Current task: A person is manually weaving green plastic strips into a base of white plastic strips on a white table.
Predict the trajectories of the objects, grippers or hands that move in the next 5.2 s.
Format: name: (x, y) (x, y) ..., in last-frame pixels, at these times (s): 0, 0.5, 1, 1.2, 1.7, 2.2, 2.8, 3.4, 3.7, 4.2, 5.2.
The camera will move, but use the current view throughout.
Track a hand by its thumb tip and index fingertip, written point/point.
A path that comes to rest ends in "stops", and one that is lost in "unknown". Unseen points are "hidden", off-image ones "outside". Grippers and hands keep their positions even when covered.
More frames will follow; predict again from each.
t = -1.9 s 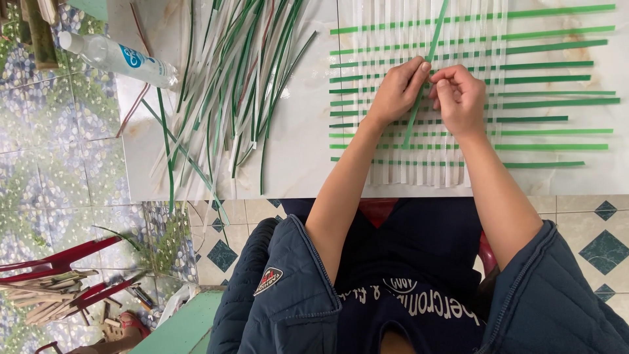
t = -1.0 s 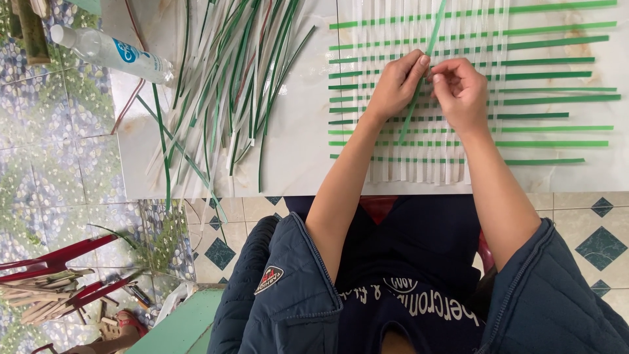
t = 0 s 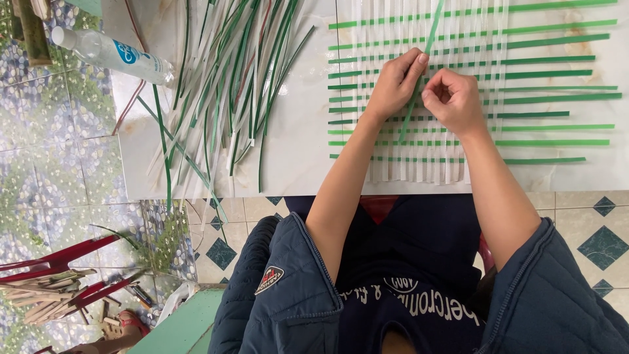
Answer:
long green plastic strip: (427, 55) (458, 59) (481, 52) (482, 51) (482, 49) (476, 50) (467, 54) (467, 54) (469, 54) (465, 55) (455, 60)
left hand: (426, 58)/(420, 76) (438, 69)/(421, 89) (441, 87)/(443, 75) (446, 81)/(444, 80) (462, 85)/(467, 80) (461, 89)/(463, 87) (455, 92)/(456, 94) (455, 91)/(455, 89) (454, 91)/(453, 94) (449, 91)/(446, 96) (444, 96)/(442, 102)
right hand: (426, 90)/(430, 99) (447, 62)/(444, 63) (467, 51)/(463, 63) (471, 49)/(467, 63) (483, 52)/(470, 74) (475, 55)/(471, 82) (467, 58)/(459, 84) (465, 57)/(458, 83) (464, 58)/(467, 85) (464, 59)/(462, 85) (454, 64)/(459, 90)

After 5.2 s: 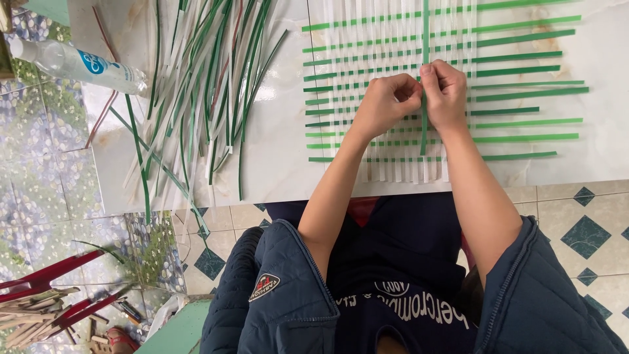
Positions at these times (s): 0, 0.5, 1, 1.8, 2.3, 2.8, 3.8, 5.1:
long green plastic strip: (426, 61) (432, 58) (434, 56) (436, 56) (436, 57) (436, 56) (442, 52) (435, 56)
left hand: (416, 97)/(415, 103) (420, 94)/(419, 94) (426, 92)/(424, 92) (430, 94)/(430, 94) (427, 91)/(424, 97) (426, 92)/(425, 93) (432, 93)/(431, 93) (426, 91)/(424, 95)
right hand: (425, 65)/(432, 91) (432, 60)/(439, 88) (435, 59)/(439, 87) (434, 60)/(438, 88) (436, 59)/(442, 88) (436, 58)/(440, 87) (443, 55)/(442, 84) (434, 59)/(439, 87)

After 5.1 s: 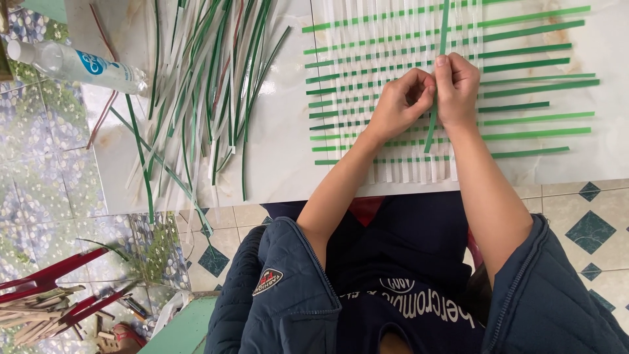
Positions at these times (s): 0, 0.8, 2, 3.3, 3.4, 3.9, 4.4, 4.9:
long green plastic strip: (442, 53) (437, 57) (440, 58) (440, 56) (443, 56) (500, 105) (601, 193) (583, 161)
left hand: (433, 90)/(431, 94) (430, 93)/(425, 97) (424, 95)/(420, 95) (429, 93)/(431, 96) (431, 93)/(433, 97) (472, 153)/(477, 150) (524, 230)/(525, 227) (529, 196)/(530, 205)
right hand: (441, 56)/(446, 85) (435, 60)/(443, 88) (439, 63)/(438, 87) (440, 59)/(434, 89) (442, 60)/(437, 90) (496, 110)/(481, 141) (583, 197)/(562, 208) (566, 165)/(567, 177)

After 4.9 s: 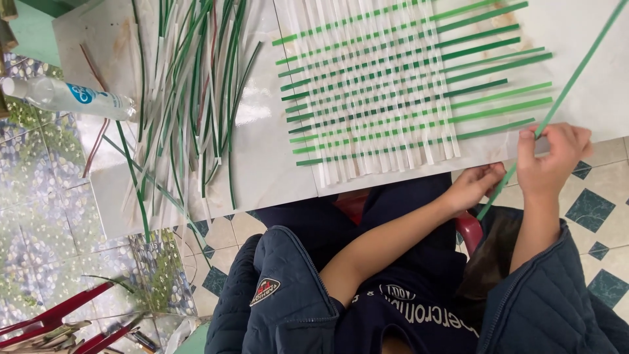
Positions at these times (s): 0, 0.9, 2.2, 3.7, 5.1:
long green plastic strip: (544, 126) (527, 103) (538, 107) (559, 117) (560, 118)
left hand: (502, 168)/(505, 177) (492, 168)/(502, 178) (491, 174)/(495, 189) (498, 175)/(503, 191) (504, 178)/(510, 193)
right hand: (528, 132)/(532, 143) (523, 112)/(512, 123) (528, 120)/(518, 124) (553, 124)/(534, 144) (550, 126)/(536, 131)

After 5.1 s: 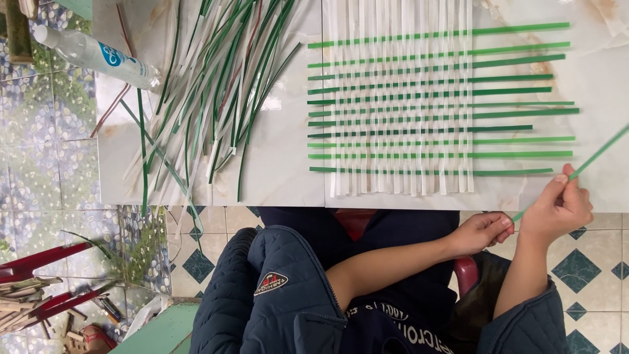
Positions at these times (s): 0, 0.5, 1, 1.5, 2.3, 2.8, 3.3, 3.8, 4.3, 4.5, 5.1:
long green plastic strip: (576, 173) (588, 181) (541, 162) (458, 162) (452, 167) (441, 173) (465, 175) (489, 187) (491, 184) (511, 184) (434, 101)
left hand: (509, 220)/(512, 236) (512, 224)/(518, 235) (487, 229)/(493, 219) (444, 222)/(442, 214) (430, 237)/(431, 238) (427, 252)/(424, 257) (421, 248)/(419, 250) (409, 228)/(409, 235) (403, 227)/(404, 233) (369, 210)/(375, 215) (409, 145)/(413, 131)
right hand: (566, 179)/(550, 181) (575, 184)/(554, 211) (521, 175)/(511, 161) (445, 185)/(433, 187) (433, 208)/(420, 211) (425, 229)/(413, 227) (428, 222)/(420, 224) (430, 213)/(422, 222) (438, 209)/(430, 207) (476, 205)/(460, 219) (437, 135)/(430, 129)

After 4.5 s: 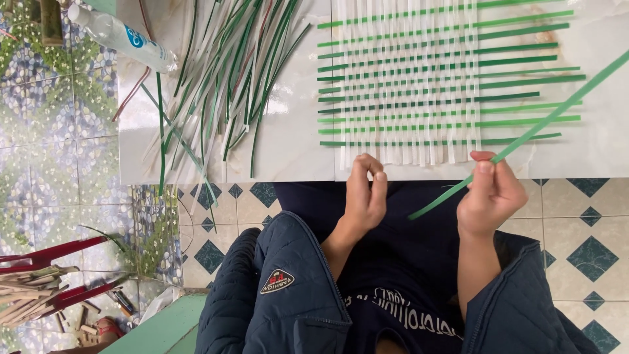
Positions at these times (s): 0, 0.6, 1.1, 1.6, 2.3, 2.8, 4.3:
long green plastic strip: (519, 142) (441, 60) (401, 47) (396, 48) (402, 54) (406, 59) (397, 63)
left hand: (380, 171)/(385, 177) (418, 105)/(421, 92) (386, 83)/(390, 73) (381, 78)/(387, 76) (390, 86)/(396, 91) (387, 87)/(393, 90) (382, 91)/(395, 89)
right hand: (485, 164)/(469, 182) (445, 95)/(438, 91) (393, 81)/(391, 82) (391, 85)/(388, 92) (401, 92)/(399, 103) (396, 98)/(395, 103) (397, 106)/(395, 120)

